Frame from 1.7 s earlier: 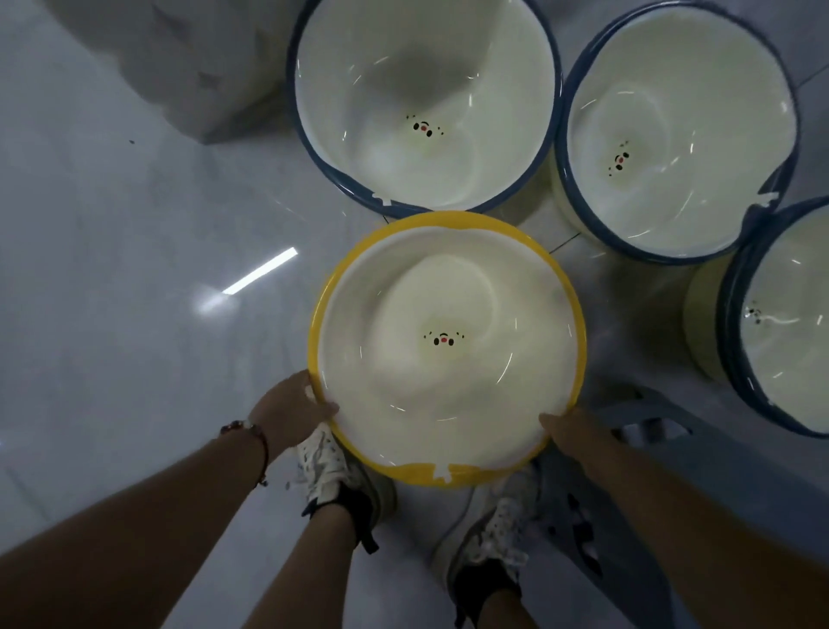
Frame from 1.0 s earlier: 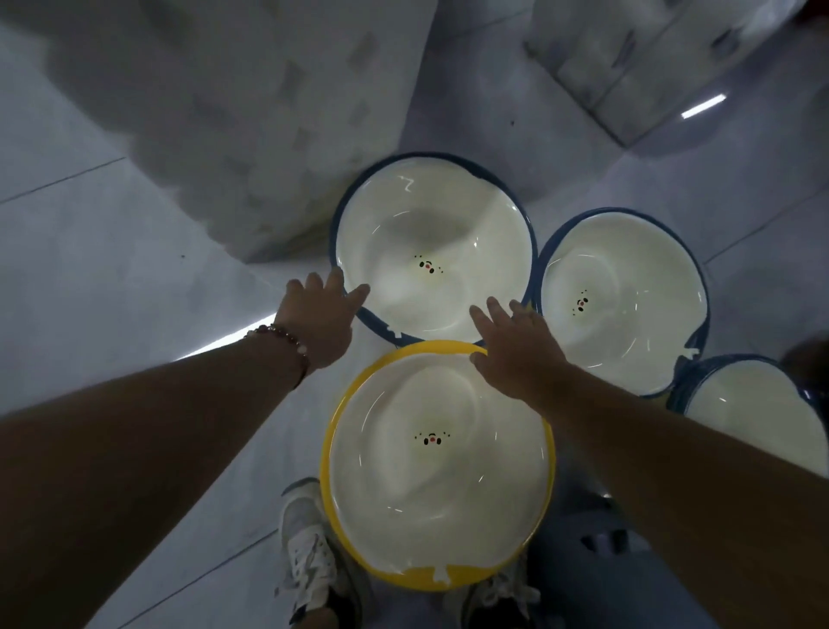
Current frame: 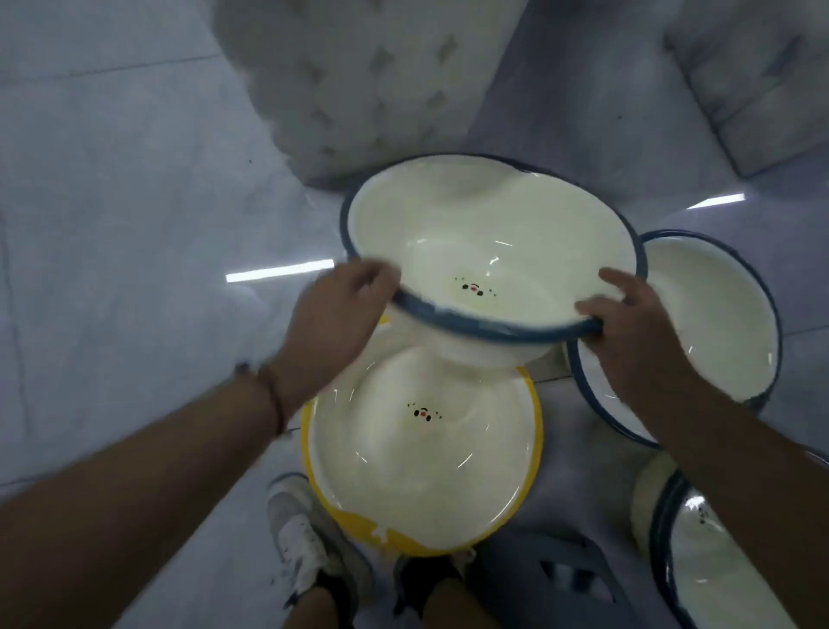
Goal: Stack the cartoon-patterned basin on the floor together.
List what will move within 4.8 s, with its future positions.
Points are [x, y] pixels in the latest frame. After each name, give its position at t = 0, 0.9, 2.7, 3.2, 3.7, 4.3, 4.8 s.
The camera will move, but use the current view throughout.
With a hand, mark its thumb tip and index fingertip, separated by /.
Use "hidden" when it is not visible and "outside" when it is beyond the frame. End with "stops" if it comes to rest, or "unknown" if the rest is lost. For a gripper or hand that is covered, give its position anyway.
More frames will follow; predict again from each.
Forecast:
blue-rimmed cartoon basin: [492, 257] [412, 436] [367, 315] [367, 315] [367, 315] [367, 315] hidden
blue-rimmed cartoon basin: [686, 331] [686, 331] [686, 331] [686, 331] [612, 190] [346, 285] [346, 296]
left hand: [394, 270]/[401, 276] [319, 455]/[308, 427] [447, 344]/[446, 289] [380, 353]/[374, 293] [283, 391]/[256, 326] [240, 372]/[153, 320] [291, 383]/[276, 341]
right hand: [577, 298]/[597, 264] [471, 527]/[510, 469] unknown

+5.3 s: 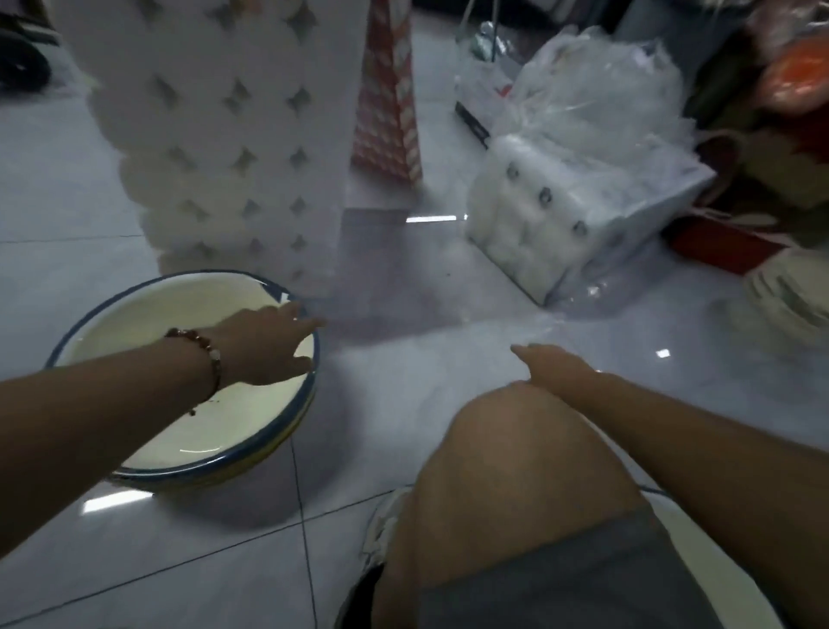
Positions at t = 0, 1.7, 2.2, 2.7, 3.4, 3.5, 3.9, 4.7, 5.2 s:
nested pair of blue-rimmed cartoon basins: [706, 564] [506, 356] [303, 282] [163, 364] [165, 370] [165, 370] [165, 370] [165, 370] [199, 373]
left hand: [317, 358]/[326, 312] [311, 399]/[323, 360] [213, 265]/[218, 290] [27, 420]/[21, 421] [34, 436]/[12, 360] outside outside [25, 421]/[7, 370] [82, 349]/[77, 380]
right hand: [506, 384]/[514, 342] [460, 386]/[456, 364] [313, 318]/[279, 271] [216, 423]/[161, 420] outside outside outside [115, 444]/[86, 390] [287, 303]/[308, 332]

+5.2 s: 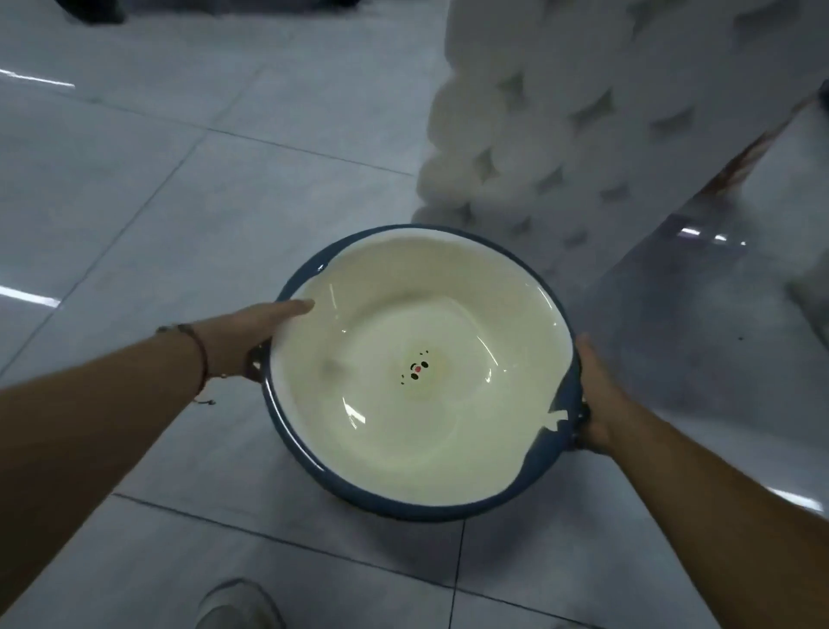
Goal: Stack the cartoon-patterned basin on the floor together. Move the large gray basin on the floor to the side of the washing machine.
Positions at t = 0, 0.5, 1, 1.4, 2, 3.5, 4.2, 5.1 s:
nested pair of blue-rimmed cartoon basins: [421, 371] [421, 380] [404, 422] [404, 422] hidden hidden hidden hidden
left hand: [329, 303]/[310, 323] [292, 325]/[315, 356] [373, 396]/[350, 322] unknown
right hand: [562, 332]/[555, 368] [584, 369]/[546, 397] [796, 499]/[820, 502] unknown

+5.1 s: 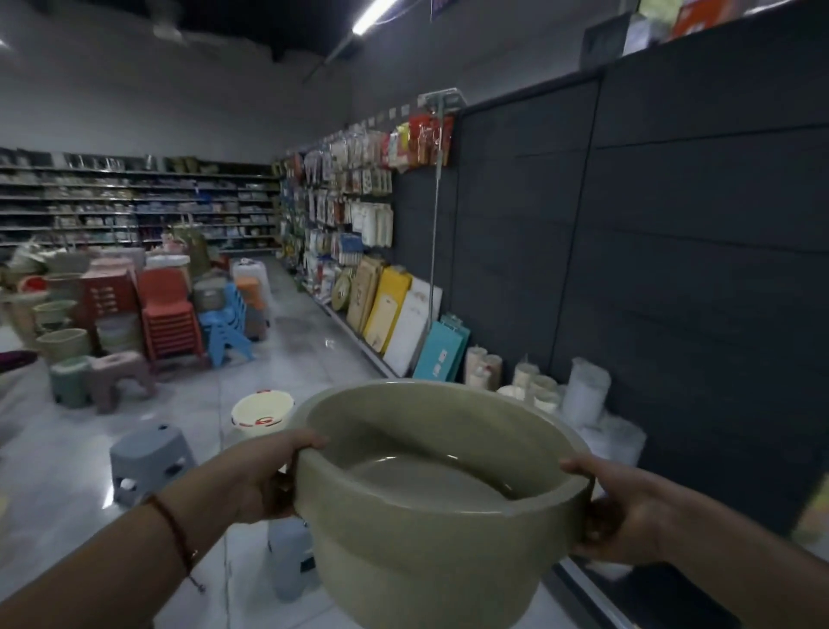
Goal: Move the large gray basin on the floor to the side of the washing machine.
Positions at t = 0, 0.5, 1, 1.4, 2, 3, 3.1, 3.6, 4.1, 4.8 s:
large gray basin: [438, 493] [456, 416] [387, 386] [408, 381] [396, 339] [377, 291] [378, 289] [360, 281] [331, 272] [330, 259]
left hand: [333, 445]/[316, 457] [374, 392]/[365, 403] [329, 380]/[328, 388] [363, 391]/[360, 386] [366, 355]/[361, 366] [355, 295]/[353, 300] [356, 294]/[354, 299] [340, 289]/[337, 293] [310, 279]/[311, 280] [313, 263]/[314, 265]
right hand: [549, 470]/[557, 507] [539, 370]/[556, 401] [440, 375]/[444, 384] [455, 385]/[456, 383] [430, 337]/[429, 337] [404, 294]/[404, 296] [403, 292]/[403, 293] [382, 282]/[381, 283] [353, 274]/[353, 273] [347, 260]/[347, 261]

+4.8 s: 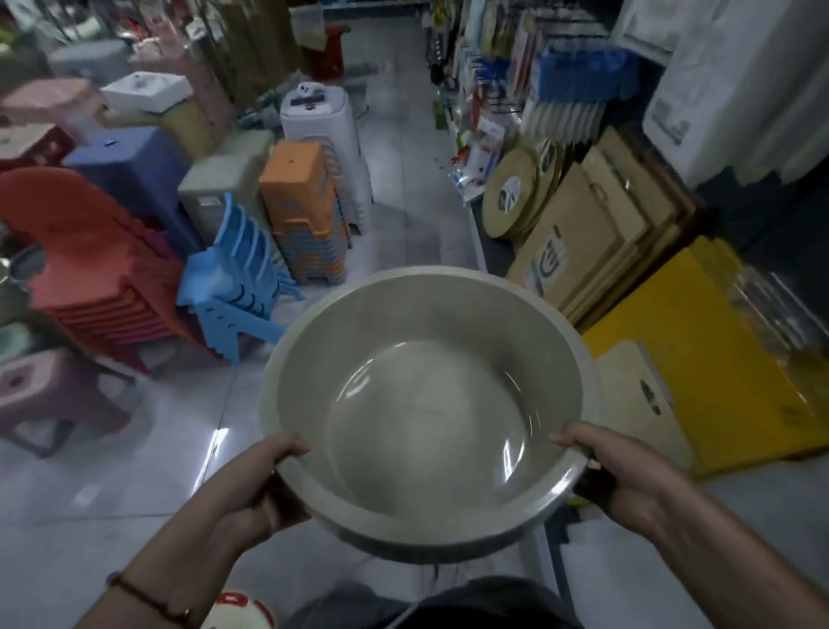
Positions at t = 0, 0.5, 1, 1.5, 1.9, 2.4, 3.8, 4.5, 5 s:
large gray basin: [430, 412] [376, 243] [378, 143] [412, 78] [394, 50] [397, 22] [332, 83] [327, 152] [314, 89]
left hand: [315, 450]/[322, 446] [303, 284]/[309, 280] [317, 161]/[324, 160] [362, 100]/[367, 102] [353, 74]/[356, 80] [360, 37]/[362, 42] [324, 94]/[327, 102] [343, 162]/[342, 167] [301, 91]/[289, 98]
right hand: [549, 438]/[545, 429] [458, 259]/[454, 252] [435, 169]/[436, 172] [459, 99]/[459, 96] [436, 60]/[435, 59] [428, 33]/[428, 32] [354, 79]/[353, 89] [348, 142]/[346, 146] [301, 82]/[291, 85]

